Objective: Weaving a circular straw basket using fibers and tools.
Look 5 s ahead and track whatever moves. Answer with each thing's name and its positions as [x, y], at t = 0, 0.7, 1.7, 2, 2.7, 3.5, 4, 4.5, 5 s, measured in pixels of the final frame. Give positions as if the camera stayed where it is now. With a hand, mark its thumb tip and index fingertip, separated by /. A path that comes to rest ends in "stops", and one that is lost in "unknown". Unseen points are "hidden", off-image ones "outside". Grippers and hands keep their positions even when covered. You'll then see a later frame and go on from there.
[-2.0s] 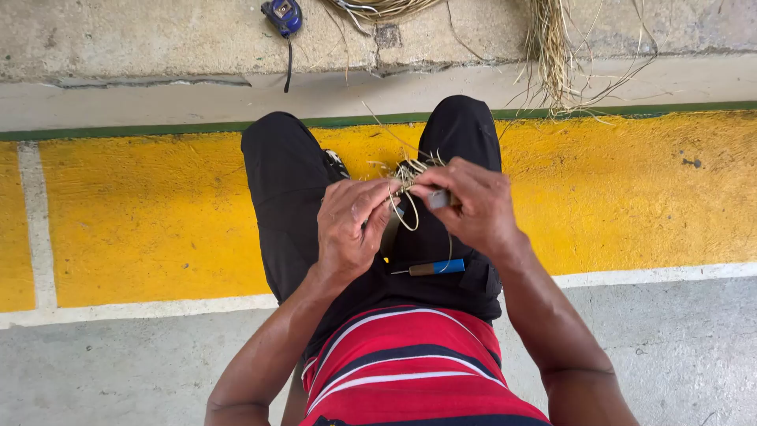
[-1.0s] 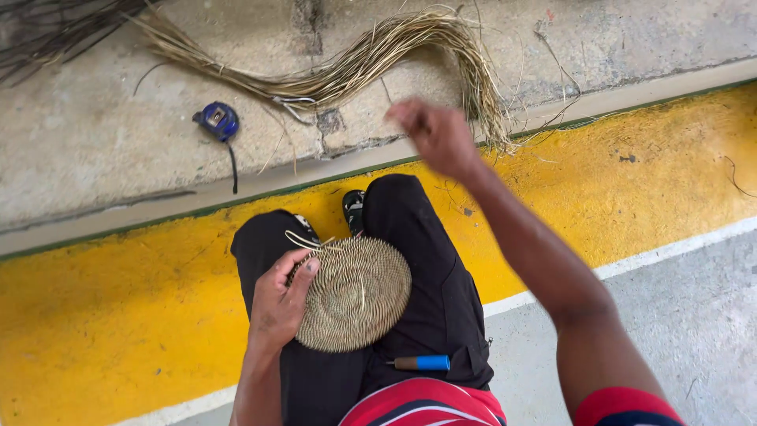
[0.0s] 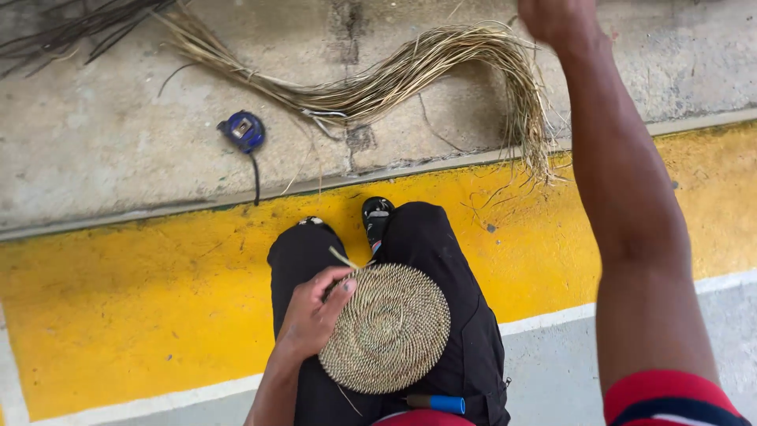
round woven straw basket base: [384, 328] [374, 356] [375, 370] [374, 385] [371, 357] stops
wooden-handled knife: hidden [454, 198] [472, 234] [477, 242] [481, 242] [551, 128] [569, 115] [556, 130] [541, 147]
long thin vine strand: hidden [410, 162] [421, 195] [424, 199] [426, 195] [441, 184] [381, 199] [233, 268] [367, 210]
bundle of dark vines: [77, 26] [77, 26] [77, 26] [77, 26] [255, 14] [415, 126] stops
left hand: [351, 283]/[351, 274] [343, 303]/[341, 286] [350, 316]/[348, 302] [346, 339]/[344, 325] [357, 76]/[360, 63] [346, 263]/[353, 249] [331, 248]/[331, 239] [337, 236]/[340, 227] [317, 246]/[318, 238]

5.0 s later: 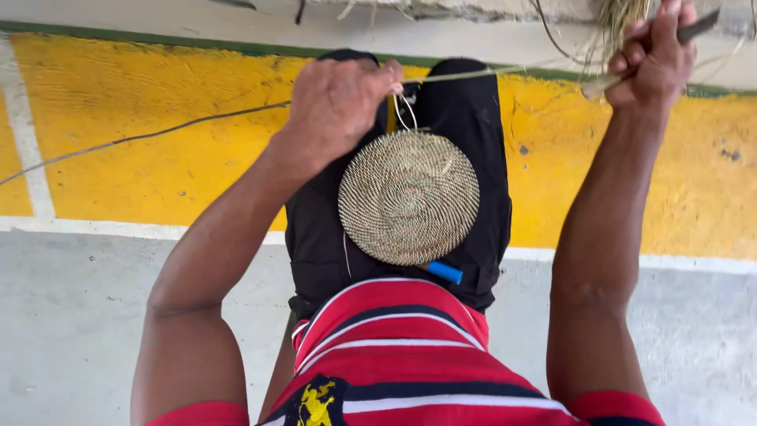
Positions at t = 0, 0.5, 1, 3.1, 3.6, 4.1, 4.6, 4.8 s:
wooden-handled knife: [651, 57] [608, 72] [646, 72] hidden outside outside outside [529, 26]
long thin vine strand: [438, 78] [453, 67] [451, 112] hidden hidden [131, 287] [351, 85] [377, 99]
left hand: [389, 82]/[391, 77] [361, 85]/[360, 84] [324, 147]/[321, 137] unknown
right hand: [675, 6]/[670, 5] [623, 27]/[613, 15] [670, 32]/[674, 20] unknown

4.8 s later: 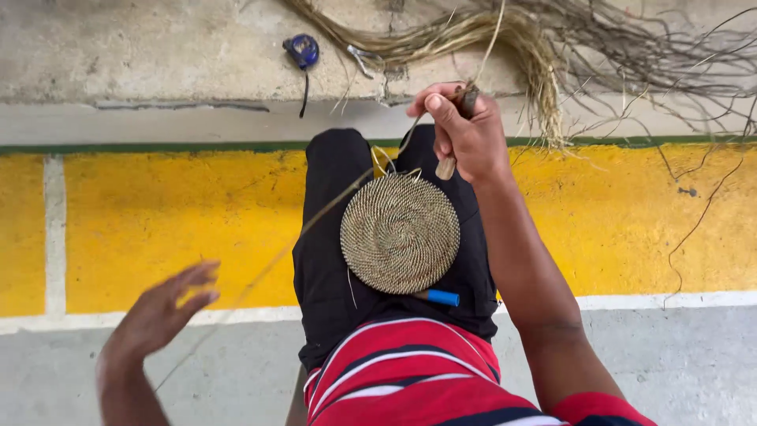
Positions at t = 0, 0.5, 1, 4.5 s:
long thin vine strand: [355, 186] [384, 126] [381, 74] [472, 168]
left hand: [213, 291]/[212, 267] [399, 56]/[415, 63] [355, 112]/[375, 108] [294, 73]/[286, 82]
right hand: [433, 94]/[422, 100] [358, 178]/[360, 170] [443, 104]/[427, 86] [510, 227]/[505, 223]

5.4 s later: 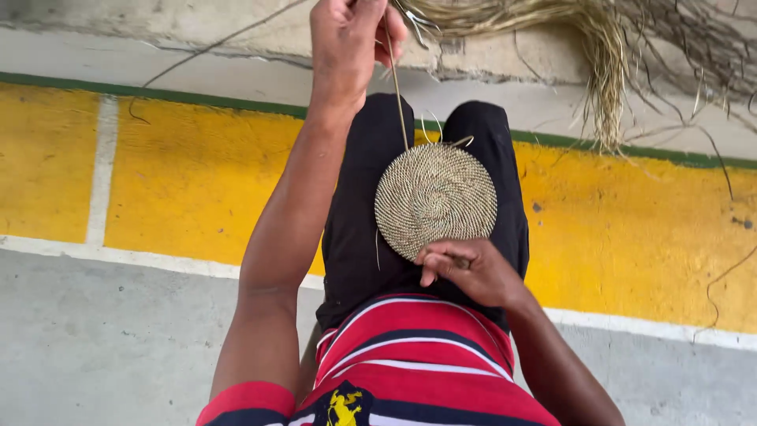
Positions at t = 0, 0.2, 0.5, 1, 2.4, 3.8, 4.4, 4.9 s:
wooden-handled knife: [459, 260] [449, 246] [471, 224] [473, 177] [482, 190] [533, 179] [512, 191] [479, 199]
long thin vine strand: [397, 95] [305, 165] [411, 37] [497, 137] [500, 143] [501, 155] [507, 177] [482, 175]
left hand: outside/[389, 23] outside [391, 74]/[411, 85] [450, 188]/[454, 180] [455, 205]/[457, 192] [474, 185]/[481, 185] [480, 204]/[484, 225] [452, 202]/[456, 206]
right hand: [429, 262]/[419, 262] [423, 256]/[407, 251] [465, 228]/[452, 212] [459, 186]/[476, 169] [464, 200]/[484, 185] [512, 176]/[509, 165] [490, 199]/[517, 183] [471, 201]/[492, 188]

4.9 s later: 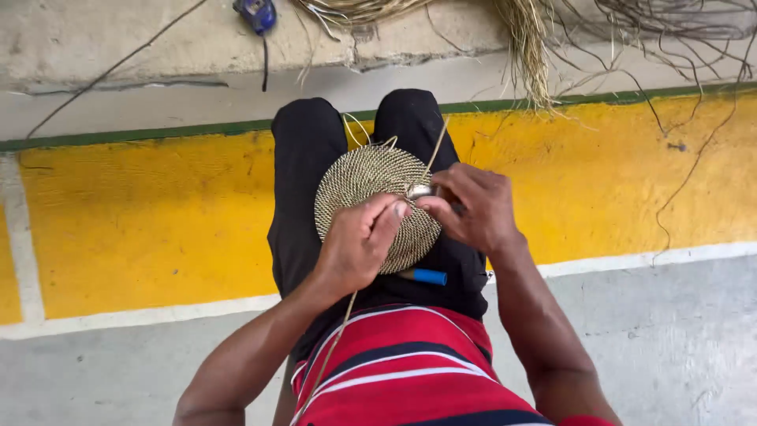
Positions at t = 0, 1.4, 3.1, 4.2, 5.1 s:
wooden-handled knife: [431, 191] [499, 93] [432, 197] [418, 178] [437, 161]
long thin vine strand: [428, 166] [320, 138] [331, 160] [400, 188] [389, 173]
left hand: [401, 201]/[407, 203] [304, 162]/[315, 164] [132, 112]/[104, 96] [392, 193]/[401, 195] [376, 190]/[388, 198]
right hand: [423, 194]/[441, 177] [470, 84]/[463, 103] [401, 198]/[399, 200] [414, 188]/[426, 152] [431, 175]/[441, 125]

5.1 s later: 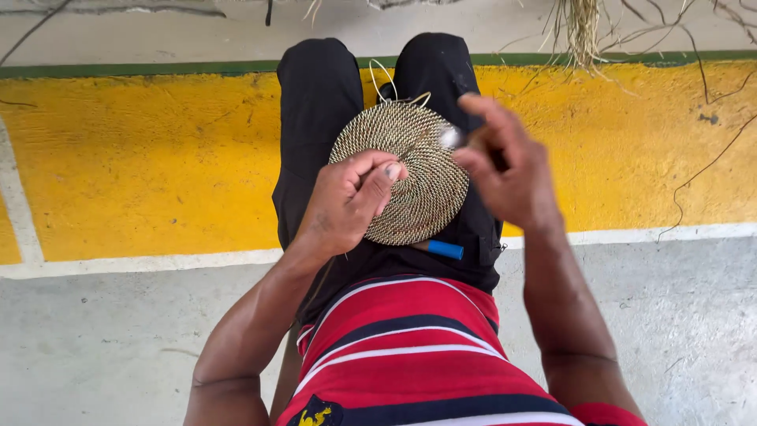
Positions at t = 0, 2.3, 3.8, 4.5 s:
round woven straw basket base: [400, 173] [400, 173] [391, 149] [400, 169]
wooden-handled knife: [464, 140] outside outside hidden
long thin vine strand: [410, 149] [362, 101] [169, 157] [220, 132]
left hand: [395, 168]/[406, 176] [343, 120]/[345, 110] [354, 135]/[367, 108] [383, 144]/[395, 128]
right hand: [454, 154]/[473, 98] outside [437, 146]/[430, 133] [447, 149]/[443, 132]

